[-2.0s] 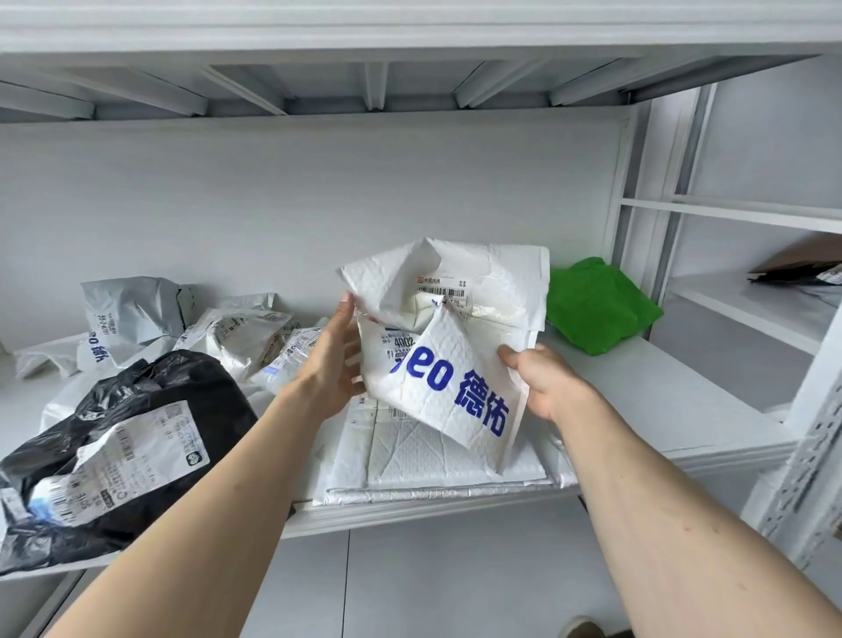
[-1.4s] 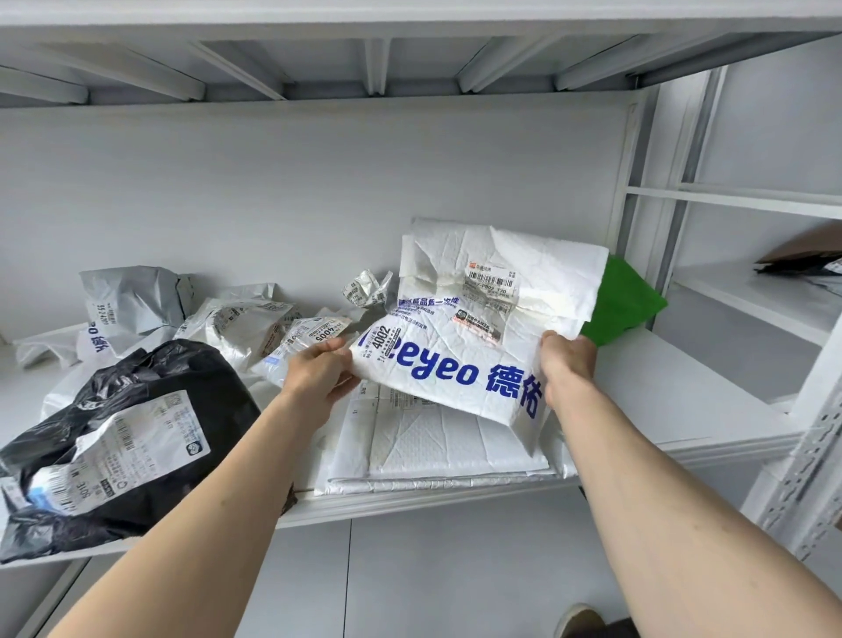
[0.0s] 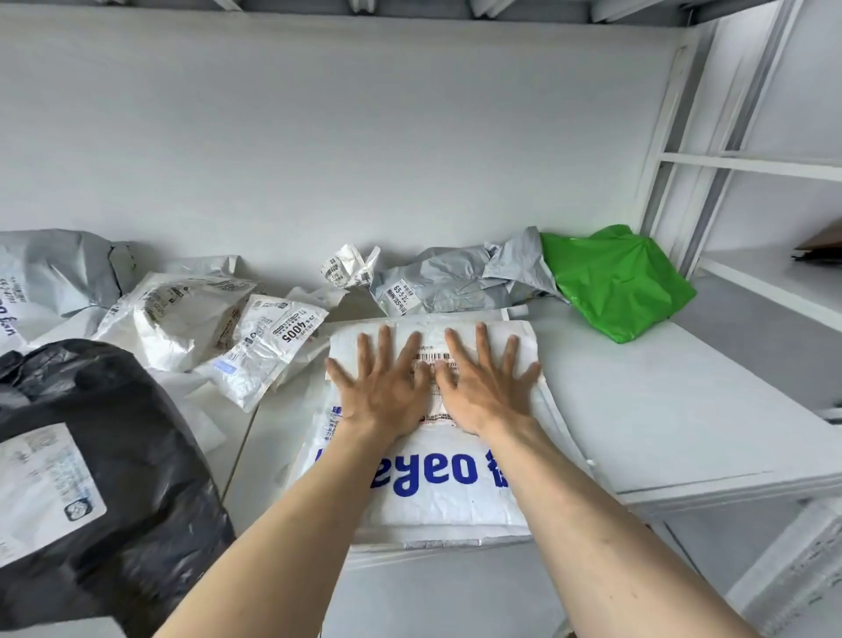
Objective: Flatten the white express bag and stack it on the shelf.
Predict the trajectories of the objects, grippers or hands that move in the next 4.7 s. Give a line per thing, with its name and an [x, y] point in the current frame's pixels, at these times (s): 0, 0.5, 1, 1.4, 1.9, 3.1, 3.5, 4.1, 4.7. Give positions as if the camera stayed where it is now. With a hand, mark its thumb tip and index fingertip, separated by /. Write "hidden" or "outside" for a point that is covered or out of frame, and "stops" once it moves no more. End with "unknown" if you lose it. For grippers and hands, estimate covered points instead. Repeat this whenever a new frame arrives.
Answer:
left hand: [426, 360]/[418, 327] [425, 363]/[417, 333] [424, 364]/[418, 342] [418, 363]/[416, 348] [420, 367]/[416, 349] [422, 370]/[417, 348] [421, 371]/[417, 350] [418, 359]/[415, 349] [409, 358]/[406, 337]
right hand: [440, 359]/[451, 326] [440, 363]/[451, 331] [437, 362]/[448, 338] [438, 362]/[449, 346] [437, 365]/[448, 349] [438, 368]/[448, 350] [438, 369]/[448, 349] [438, 360]/[451, 355] [432, 356]/[437, 340]

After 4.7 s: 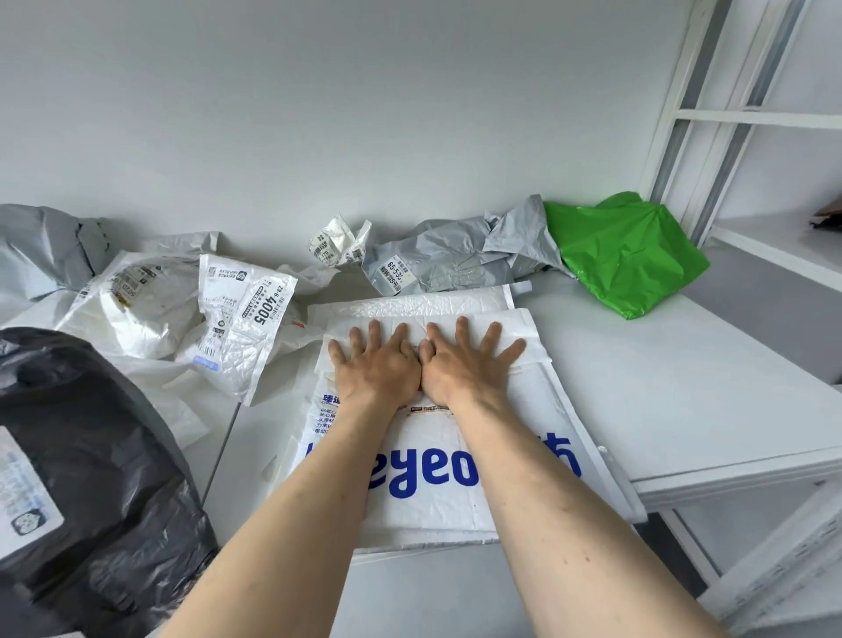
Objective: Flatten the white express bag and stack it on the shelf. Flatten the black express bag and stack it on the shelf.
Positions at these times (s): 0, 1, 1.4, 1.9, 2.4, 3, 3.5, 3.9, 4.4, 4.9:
white padded mailer with blue lettering: [429, 418] [482, 409] [620, 346] [503, 349] [443, 474] [308, 510] [308, 510] [308, 510] hidden hidden
plain white padded mailer: hidden hidden [448, 449] outside [413, 301] [456, 412] [441, 432] [444, 424] [439, 506] [439, 506]
black plastic express bag: [66, 487] [66, 487] [66, 487] [66, 487] [66, 487] [66, 487] [66, 487] [66, 487] [66, 487] [83, 457]
left hand: [405, 339]/[401, 317] [367, 390]/[365, 360] [381, 417]/[322, 369] [183, 230]/[128, 225] [315, 281]/[291, 273] [372, 385]/[351, 346] [349, 405]/[329, 351] [356, 394]/[344, 354] [180, 304]/[195, 260] outside
right hand: [430, 337]/[434, 320] [570, 357]/[602, 344] [684, 368]/[706, 377] [610, 347]/[614, 361] [558, 334]/[544, 359] [514, 368]/[518, 358] [489, 382]/[496, 371] [506, 365]/[522, 347] [152, 384]/[187, 387] [81, 451]/[105, 425]

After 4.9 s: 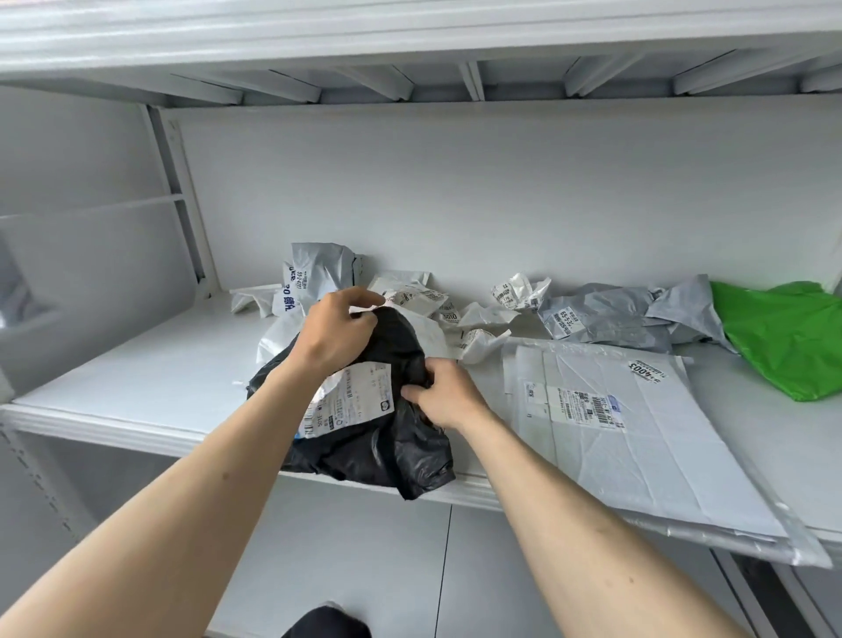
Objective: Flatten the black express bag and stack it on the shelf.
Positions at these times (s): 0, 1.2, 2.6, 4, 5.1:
black plastic express bag: [358, 401] [622, 328] [598, 420] [584, 427] [586, 436]
left hand: [364, 313]/[383, 298] [500, 270]/[500, 277] [601, 334]/[589, 312] [585, 394]/[580, 368] [572, 351]/[565, 330]
right hand: [399, 389]/[405, 380] [750, 340]/[747, 330] [630, 338]/[627, 316] [599, 399]/[601, 369] [599, 359]/[607, 342]

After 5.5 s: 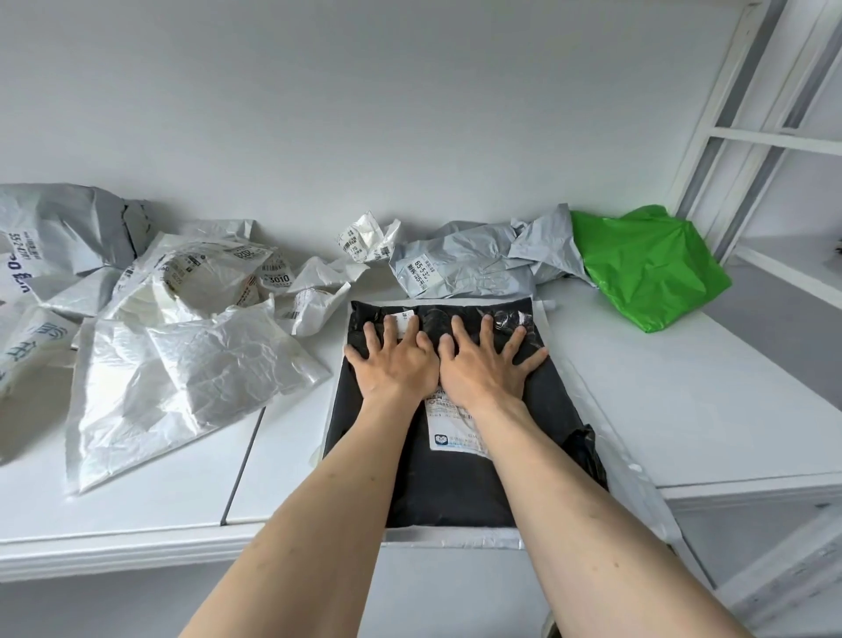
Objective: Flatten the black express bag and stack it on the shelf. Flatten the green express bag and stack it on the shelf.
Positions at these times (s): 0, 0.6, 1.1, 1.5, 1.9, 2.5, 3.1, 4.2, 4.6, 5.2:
black plastic express bag: [450, 418] [449, 412] [451, 404] [455, 414] [477, 421] [461, 448] stops
green plastic express bag: [649, 266] [649, 266] [649, 266] [649, 266] [649, 266] [649, 266] [671, 279] [484, 246] [400, 248] [466, 328]
left hand: [418, 335]/[413, 313] [421, 339]/[419, 318] [451, 397]/[445, 363] [496, 447]/[476, 402] [516, 342]/[499, 317] [546, 338]/[528, 326] [546, 335]/[516, 320] [426, 230]/[474, 256] [368, 306]/[367, 290] [365, 353]/[366, 329]
right hand: [449, 335]/[459, 313] [466, 339]/[469, 314] [488, 388]/[489, 357] [520, 417]/[514, 389] [573, 329]/[561, 319] [618, 335]/[615, 320] [638, 302]/[647, 290] [493, 313]/[466, 274] [541, 232]/[537, 216] [604, 250]/[594, 261]

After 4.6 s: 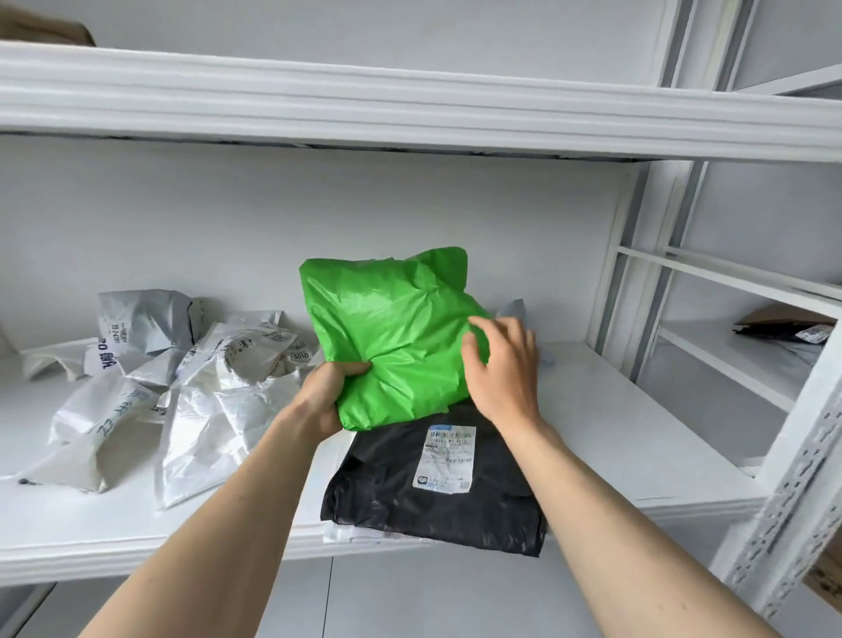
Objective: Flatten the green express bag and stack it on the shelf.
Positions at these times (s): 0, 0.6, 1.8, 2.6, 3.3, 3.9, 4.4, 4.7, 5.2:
green plastic express bag: [392, 337] [436, 389] [448, 450] [421, 438] [441, 450] [440, 456] stops
left hand: [371, 374]/[370, 364] [368, 404]/[369, 390] [393, 430]/[383, 419] [378, 387]/[371, 392] [427, 392]/[424, 372] [426, 403]/[423, 381] [426, 409]/[423, 388] stops
right hand: [469, 331]/[472, 320] [518, 338]/[514, 344] [494, 420]/[515, 402] [462, 375]/[474, 359] [442, 388]/[445, 370] [438, 400]/[438, 371] [437, 405]/[436, 381] [437, 408]/[435, 386] [437, 412]/[435, 393]

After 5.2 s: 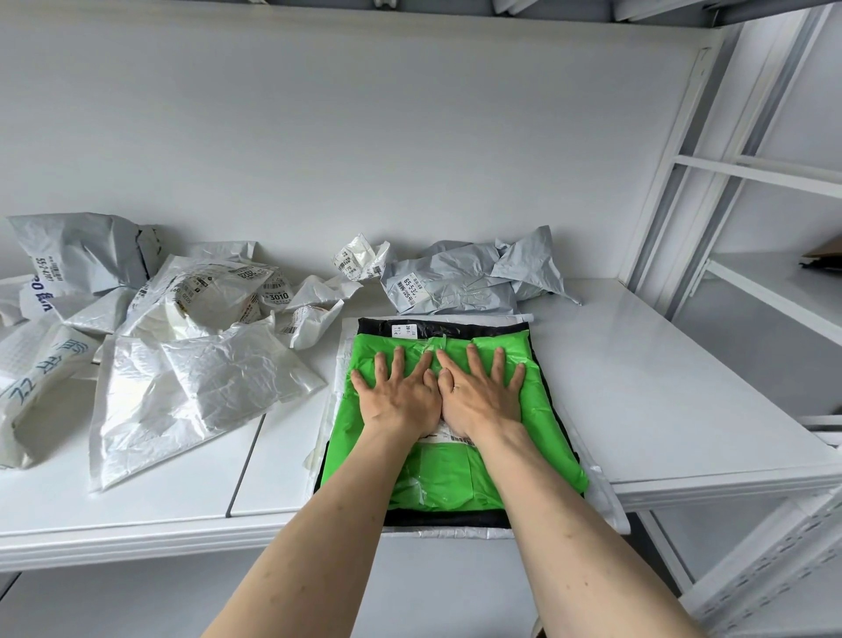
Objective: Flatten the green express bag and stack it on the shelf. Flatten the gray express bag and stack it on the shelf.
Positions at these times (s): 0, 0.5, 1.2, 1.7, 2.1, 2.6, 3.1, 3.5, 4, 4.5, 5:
gray plastic express bag: [441, 280] [441, 280] [441, 280] [447, 269] [454, 255] [420, 210] [425, 291] [435, 322] [445, 365] [447, 390] [448, 407]
left hand: [429, 368]/[425, 343] [431, 370]/[430, 348] [410, 289]/[414, 288] [403, 268]/[397, 271] [412, 262]/[408, 259] [389, 218]/[363, 188] [390, 326]/[363, 286] [391, 323]/[394, 326] [388, 319]/[385, 325] [392, 355]/[369, 330] [426, 335]/[424, 324]
right hand: [443, 366]/[442, 343] [443, 370]/[440, 349] [476, 283]/[474, 260] [456, 295]/[448, 274] [466, 289]/[454, 273] [466, 260]/[462, 264] [452, 310]/[465, 316] [482, 314]/[513, 275] [515, 318]/[518, 299] [521, 347]/[517, 332] [460, 329]/[458, 341]

